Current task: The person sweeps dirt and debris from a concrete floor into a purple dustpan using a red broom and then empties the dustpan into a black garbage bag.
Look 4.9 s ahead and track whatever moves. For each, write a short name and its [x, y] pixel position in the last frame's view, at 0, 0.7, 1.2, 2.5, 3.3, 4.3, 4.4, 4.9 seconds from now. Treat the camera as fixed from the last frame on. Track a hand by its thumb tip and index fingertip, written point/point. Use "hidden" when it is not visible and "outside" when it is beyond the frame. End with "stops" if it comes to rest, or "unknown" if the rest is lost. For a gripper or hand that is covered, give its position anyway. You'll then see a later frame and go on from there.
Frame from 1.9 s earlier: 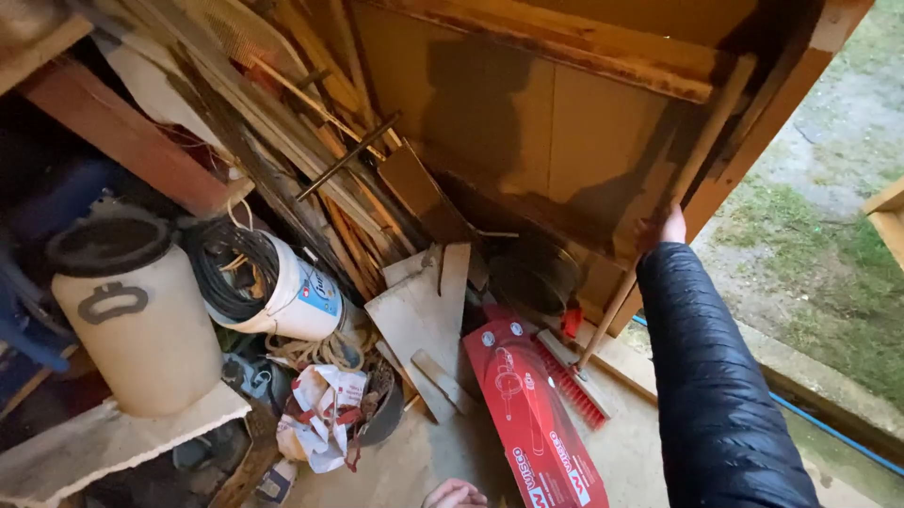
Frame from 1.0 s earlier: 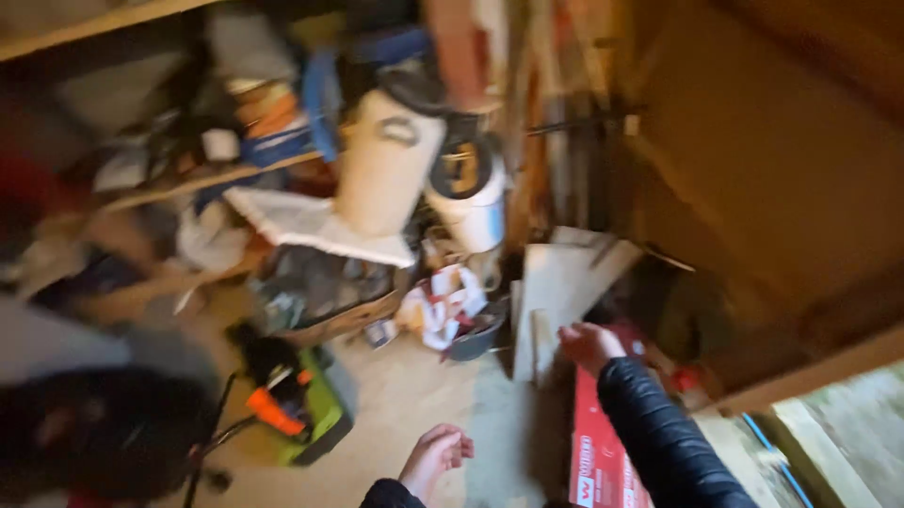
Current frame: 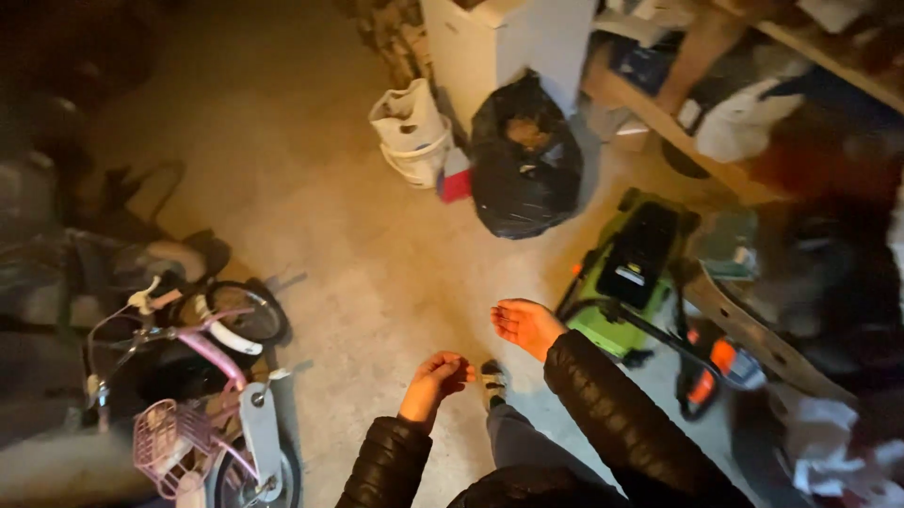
purple dustpan: [455, 165] [455, 165] [455, 165] [455, 165] [456, 186] [436, 176] [428, 179] [406, 183]
red-bristled hand broom with grey handle: [455, 181] [455, 181] [455, 181] [454, 179] [459, 182] [461, 219] [459, 221] [466, 252]
left hand: [457, 360]/[462, 361] [435, 211]/[439, 215] [386, 146]/[388, 151] [425, 151]/[427, 155] [447, 196]/[448, 189] [431, 182]/[427, 180] [424, 184]/[419, 183] [397, 183]/[393, 186]
right hand: [507, 302]/[501, 305] [464, 187]/[461, 192] [434, 213]/[436, 201] [451, 151]/[458, 152] [453, 167]/[459, 169] [450, 213]/[457, 215] [447, 223]/[451, 218] [443, 252]/[452, 258]

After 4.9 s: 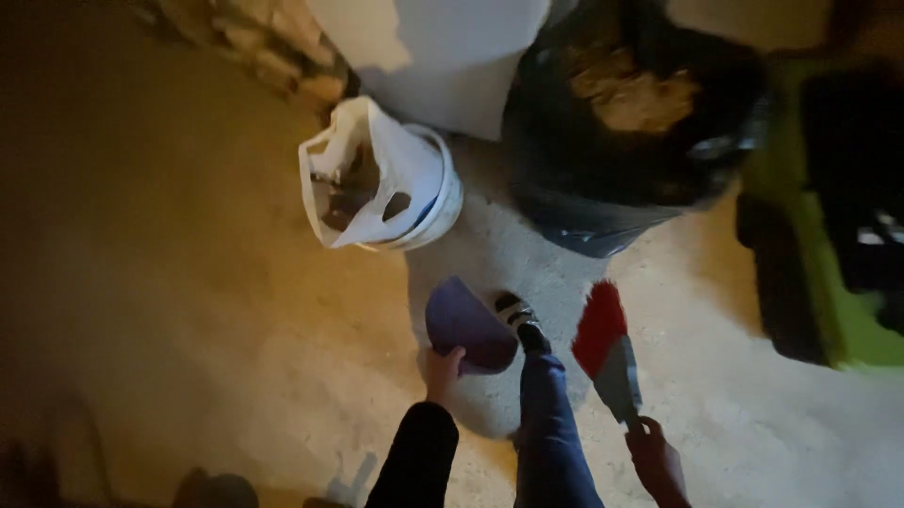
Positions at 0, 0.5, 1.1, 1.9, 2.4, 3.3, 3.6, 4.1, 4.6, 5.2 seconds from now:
purple dustpan: [468, 329] [654, 448] outside outside outside outside outside outside outside outside
red-bristled hand broom with grey handle: [609, 350] outside outside outside outside outside outside outside outside outside
left hand: [463, 348]/[447, 343] [622, 485]/[604, 460] outside outside outside outside outside outside outside outside
right hand: [631, 429]/[641, 420] outside outside outside outside outside outside outside outside outside

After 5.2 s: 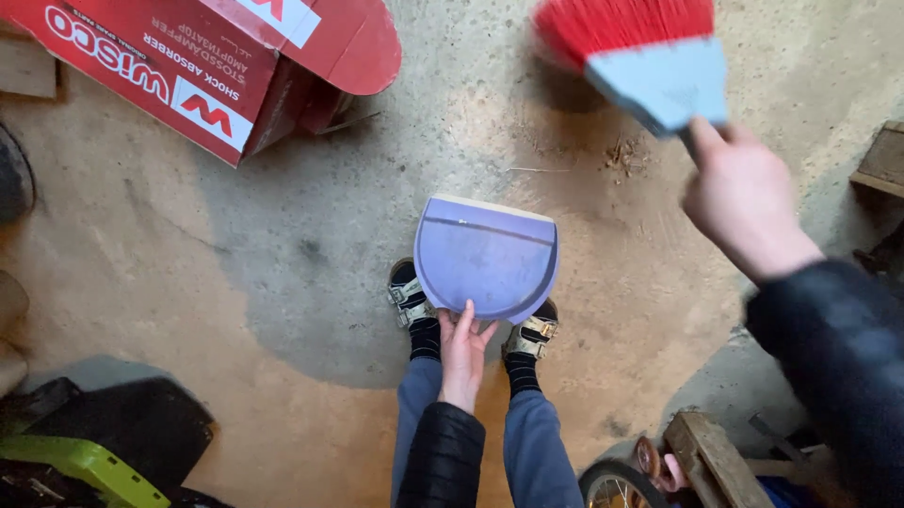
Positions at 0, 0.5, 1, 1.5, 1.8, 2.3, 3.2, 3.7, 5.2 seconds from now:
purple dustpan: [486, 260] [479, 262] [491, 226] [500, 209] [490, 207] [499, 208] [478, 222] [502, 286] outside
red-bristled hand broom with grey handle: [647, 54] [590, 183] [727, 120] [574, 215] [523, 234] [668, 225] [546, 260] [682, 334] outside
left hand: [468, 304]/[447, 287] [464, 298]/[448, 290] [467, 250]/[453, 237] [471, 225]/[461, 218] [467, 226]/[457, 228] [458, 225]/[447, 220] [453, 241]/[444, 228] [446, 334]/[447, 315] outside
right hand: [709, 179]/[690, 140] [653, 275]/[638, 241] [757, 239]/[766, 203] [571, 318]/[583, 285] [543, 356]/[551, 317] [644, 346]/[668, 322] [562, 424]/[583, 383] outside/[691, 474] outside

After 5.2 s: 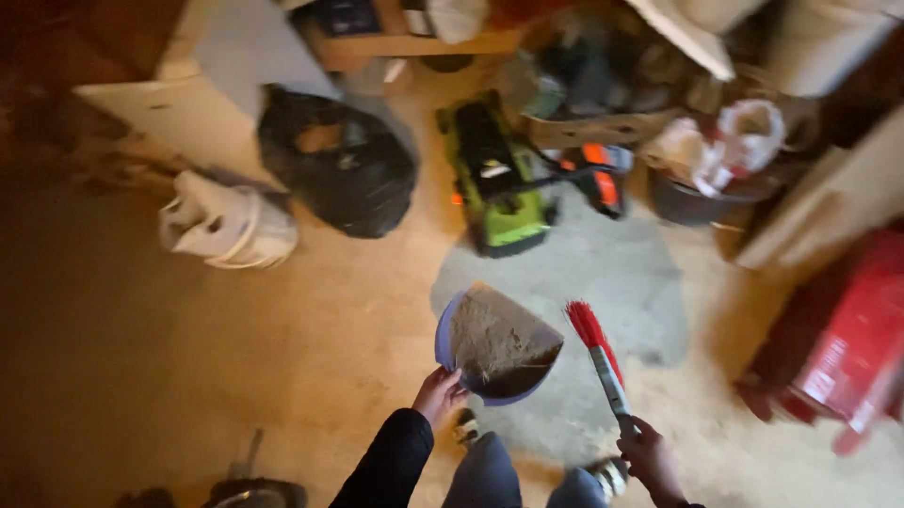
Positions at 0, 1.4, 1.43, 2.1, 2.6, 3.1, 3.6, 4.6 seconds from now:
purple dustpan: [496, 344] [258, 134] [258, 132] [276, 130] [275, 105] [291, 101] [387, 234] [611, 416]
red-bristled hand broom with grey handle: [597, 353] [343, 104] [344, 102] [365, 111] [346, 105] [372, 150] [421, 299] outside
left hand: [460, 370]/[463, 367] [249, 155]/[262, 164] [249, 151]/[261, 162] [276, 138]/[260, 148] [272, 124]/[260, 117] [274, 111]/[275, 119] [359, 228]/[361, 231] [591, 388]/[588, 387]
right hand: [624, 441]/[621, 422] [367, 147]/[382, 138] [367, 146]/[381, 137] [359, 153]/[374, 153] [328, 150]/[346, 151] [347, 198]/[367, 201] [375, 353]/[398, 352] outside

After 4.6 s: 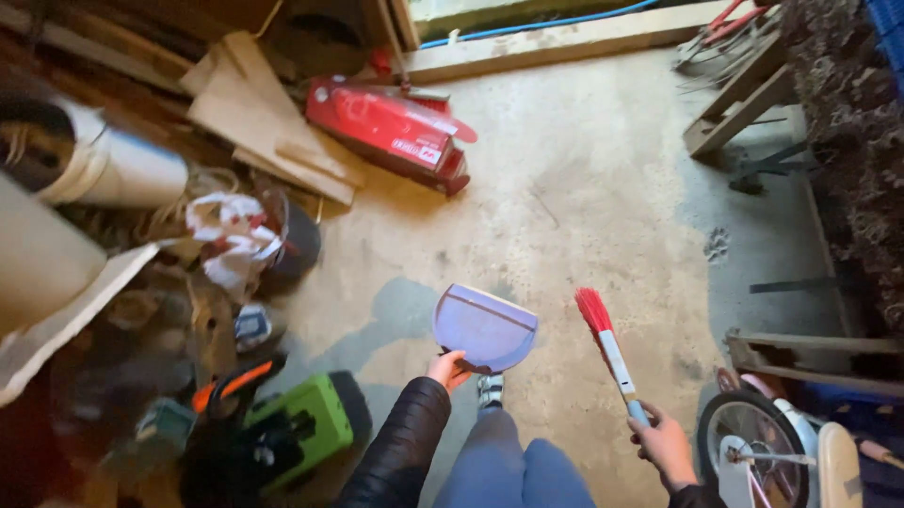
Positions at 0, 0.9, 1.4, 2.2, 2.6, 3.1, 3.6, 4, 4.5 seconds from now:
purple dustpan: [484, 329] [527, 171] [520, 180] [526, 203] [524, 200] [521, 201] [522, 196] [524, 192] [527, 190]
red-bristled hand broom with grey handle: [605, 339] [627, 185] [607, 139] [579, 158] [591, 126] [571, 152] [563, 146] [575, 165] [599, 173]
left hand: [464, 352]/[464, 352] [526, 188]/[523, 190] [517, 186]/[510, 196] [523, 214]/[521, 220] [524, 208]/[520, 216] [522, 211]/[518, 218] [523, 205]/[519, 212] stops
right hand: [632, 419]/[637, 406] [646, 224]/[650, 219] [618, 167]/[621, 166] [604, 171]/[607, 166] [597, 136]/[596, 134] [597, 163]/[597, 158] [578, 170]/[579, 166] [601, 181]/[603, 178] [601, 200]/[608, 198]

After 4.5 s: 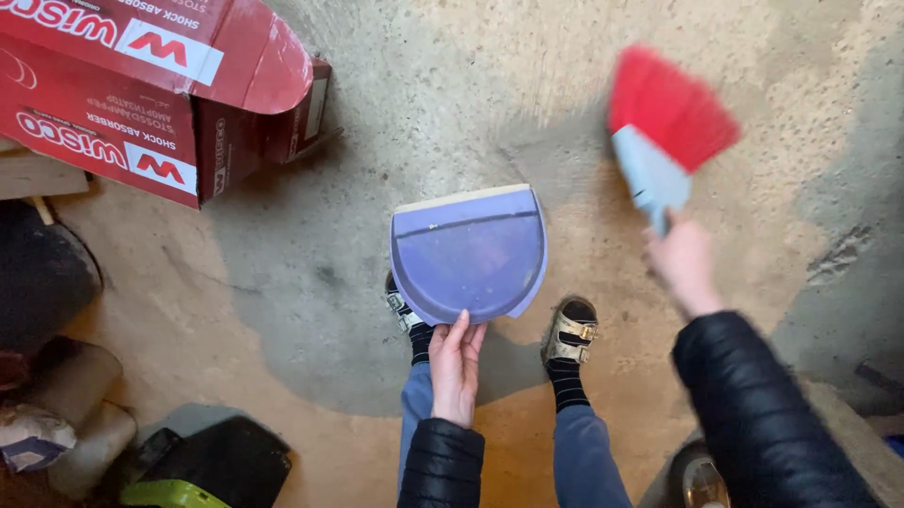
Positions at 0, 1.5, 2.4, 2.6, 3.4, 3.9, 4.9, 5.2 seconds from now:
purple dustpan: [469, 254] [444, 258] [422, 261] [419, 261] [413, 261] [400, 264] [438, 291] [439, 301]
red-bristled hand broom with grey handle: [664, 137] [590, 37] [633, 39] [580, 148] [620, 157] [599, 166] [558, 149] [531, 147]
left hand: [465, 306]/[456, 313] [444, 318]/[439, 307] [427, 319]/[420, 306] [424, 319]/[417, 307] [419, 321]/[412, 309] [409, 316]/[403, 332] [416, 323]/[396, 309] [415, 340]/[398, 322]
right hand: [651, 233]/[668, 215] [602, 136]/[610, 95] [659, 152]/[662, 140] [619, 240]/[611, 222] [632, 246]/[643, 221] [617, 279]/[630, 246] [606, 243]/[605, 221] [560, 204]/[554, 190]

